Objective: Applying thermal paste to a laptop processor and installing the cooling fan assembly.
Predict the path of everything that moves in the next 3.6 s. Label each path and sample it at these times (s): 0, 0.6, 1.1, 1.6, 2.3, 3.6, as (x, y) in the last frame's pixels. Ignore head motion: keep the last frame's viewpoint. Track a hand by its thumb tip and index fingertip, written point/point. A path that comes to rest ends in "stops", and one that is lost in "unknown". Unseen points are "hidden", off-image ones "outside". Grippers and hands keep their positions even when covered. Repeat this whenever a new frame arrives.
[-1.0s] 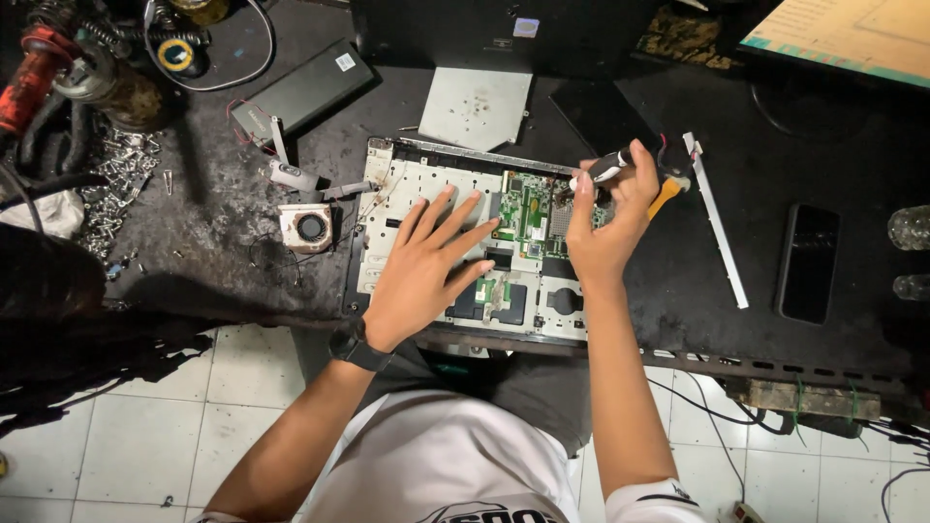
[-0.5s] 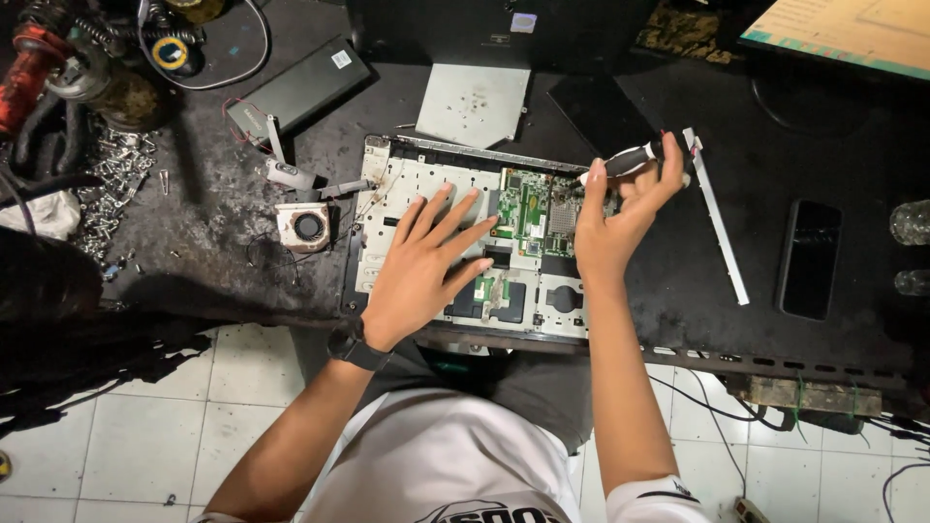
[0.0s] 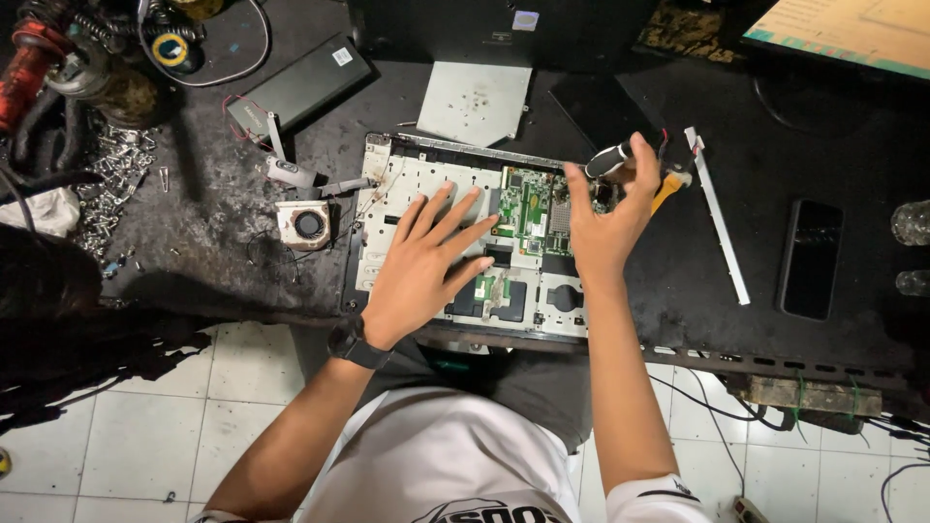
black and white screwdriver: (604, 161) (597, 164) (600, 160) (612, 160) (620, 154) (639, 155)
left hand: (492, 260)/(498, 220) (491, 259)/(495, 219) (492, 260)/(498, 220) (492, 260)/(498, 220) (518, 236)/(524, 196) (551, 196)/(554, 173)
right hand: (574, 165)/(639, 135) (569, 170)/(632, 140) (574, 170)/(638, 136) (590, 168)/(656, 132) (602, 163)/(665, 125) (626, 160)/(682, 129)

